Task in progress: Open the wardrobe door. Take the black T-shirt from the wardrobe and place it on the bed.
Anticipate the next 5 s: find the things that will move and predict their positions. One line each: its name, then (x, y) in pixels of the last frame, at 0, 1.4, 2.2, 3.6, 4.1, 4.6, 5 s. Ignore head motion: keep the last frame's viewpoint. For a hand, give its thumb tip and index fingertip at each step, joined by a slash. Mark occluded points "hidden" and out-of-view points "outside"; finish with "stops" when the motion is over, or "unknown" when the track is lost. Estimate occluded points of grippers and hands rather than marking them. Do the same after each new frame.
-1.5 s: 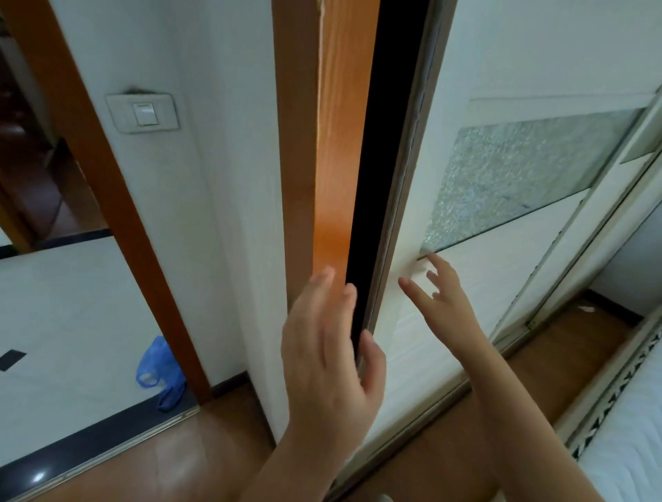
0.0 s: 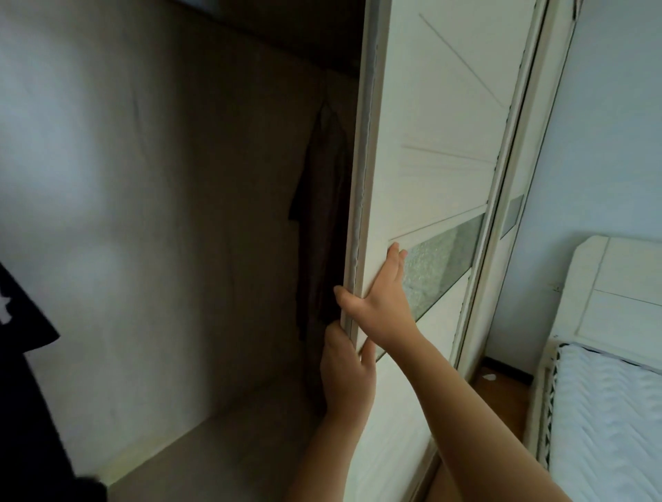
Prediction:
white sliding wardrobe door: (429, 248) (473, 217) (470, 239) stops
left hand: (376, 336)/(351, 320) (444, 265)/(431, 282) (391, 312)/(387, 302) unknown
right hand: (333, 285)/(394, 239) (415, 243)/(452, 217) (417, 271)/(421, 259) outside outside outside outside

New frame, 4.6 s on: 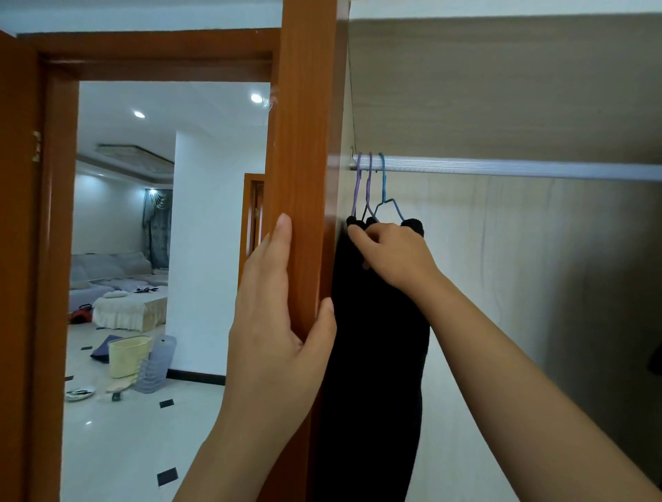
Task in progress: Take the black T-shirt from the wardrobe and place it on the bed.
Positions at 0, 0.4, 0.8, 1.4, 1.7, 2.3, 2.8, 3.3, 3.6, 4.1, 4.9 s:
black T-shirt on purple hanger: (370, 357) (376, 350) (374, 349) (373, 426) outside hidden hidden hidden hidden hidden hidden
left hand: (337, 299)/(302, 215) (338, 305)/(295, 203) (339, 301)/(297, 201) (327, 313)/(285, 234) (319, 390)/(301, 321) unknown
right hand: (349, 224)/(363, 251) (388, 235)/(388, 242) (381, 206)/(390, 222) (452, 264)/(444, 296) (650, 492)/outside unknown

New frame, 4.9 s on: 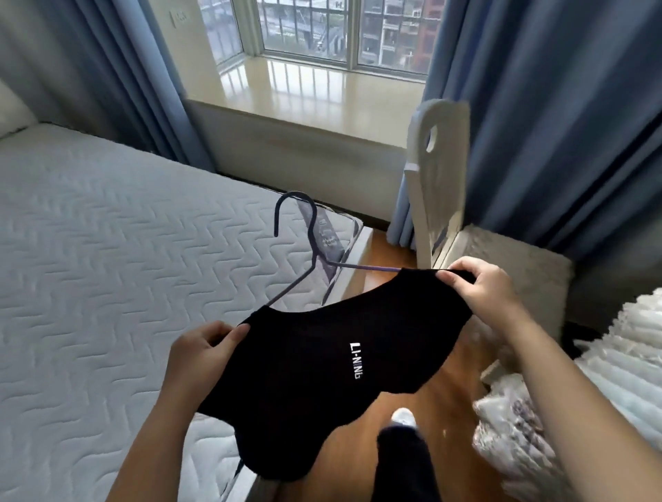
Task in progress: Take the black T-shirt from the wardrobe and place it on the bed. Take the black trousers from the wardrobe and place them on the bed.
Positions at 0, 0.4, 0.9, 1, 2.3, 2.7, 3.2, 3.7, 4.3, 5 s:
black T-shirt on purple hanger: (331, 373) (345, 278) (312, 246) (307, 237) (265, 254) (263, 258) (264, 257) (280, 250) stops
left hand: (245, 323)/(243, 343) (264, 260)/(273, 272) (242, 206)/(247, 218) (237, 199)/(243, 210) (179, 242)/(181, 243) (183, 249)/(184, 248) (185, 241)/(181, 246) (233, 245)/(235, 242) (269, 307)/(277, 304) outside/(432, 491)
right hand: (436, 272)/(442, 277) (384, 168)/(390, 170) (323, 140)/(328, 143) (314, 134)/(320, 137) (243, 180)/(243, 183) (242, 192)/(245, 192) (249, 187)/(248, 186) (298, 198)/(295, 201) (337, 200)/(337, 207) (323, 325)/(325, 329)

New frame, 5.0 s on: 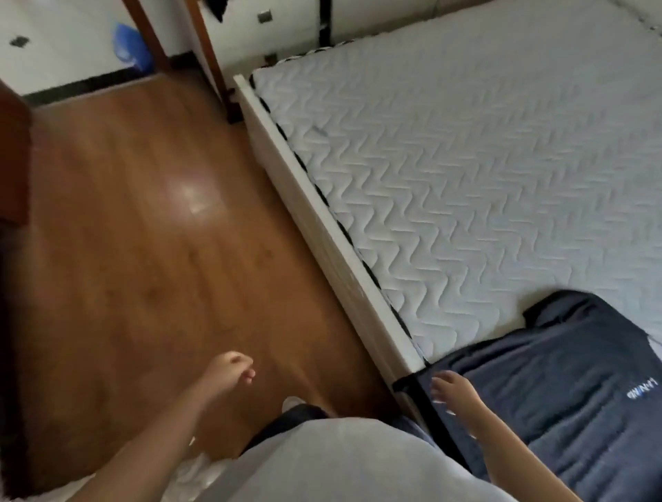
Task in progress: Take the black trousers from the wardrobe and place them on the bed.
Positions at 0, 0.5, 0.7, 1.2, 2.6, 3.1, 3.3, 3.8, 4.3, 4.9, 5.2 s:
black trousers on blue hanger: (216, 8) (216, 8) (216, 8) (216, 8) (216, 8) (216, 8) (216, 8) outside outside outside outside
left hand: (248, 362)/(253, 368) (182, 361)/(192, 363) (170, 295)/(178, 303) (136, 205)/(140, 215) outside outside outside outside outside outside outside
right hand: (435, 383)/(428, 382) (364, 261)/(362, 265) (347, 213)/(346, 219) (280, 121)/(282, 129) outside outside outside outside outside outside outside

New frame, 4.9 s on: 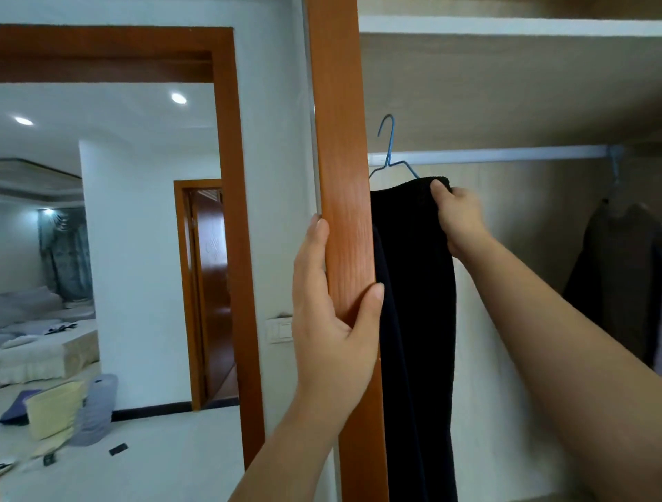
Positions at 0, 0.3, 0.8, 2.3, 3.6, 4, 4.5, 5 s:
black trousers on blue hanger: (416, 357) (478, 424) outside hidden hidden hidden hidden hidden
left hand: (384, 282)/(330, 207) (438, 313)/(422, 250) (541, 351)/(512, 300) unknown
right hand: (433, 182)/(430, 203) (526, 249)/(514, 271) outside unknown

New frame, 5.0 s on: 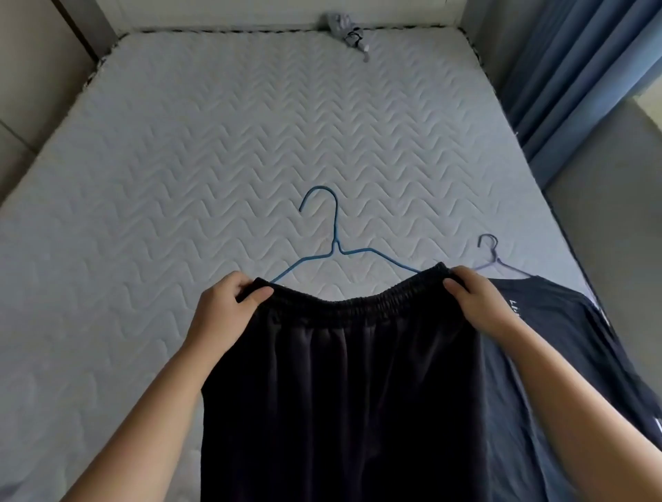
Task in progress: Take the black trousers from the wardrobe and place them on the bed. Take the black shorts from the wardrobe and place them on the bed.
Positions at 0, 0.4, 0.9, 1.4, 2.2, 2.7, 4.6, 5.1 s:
black trousers on blue hanger: (341, 419) (333, 396) (338, 344) (344, 344) (339, 377) (339, 377) hidden hidden
left hand: (268, 283)/(259, 281) (268, 245)/(255, 242) (295, 237)/(287, 238) (300, 248)/(292, 249) (262, 385)/(266, 376) outside unknown
right hand: (443, 277)/(438, 277) (411, 256)/(407, 257) (390, 247)/(394, 252) (390, 252)/(397, 262) (407, 386)/(409, 366) outside outside outside

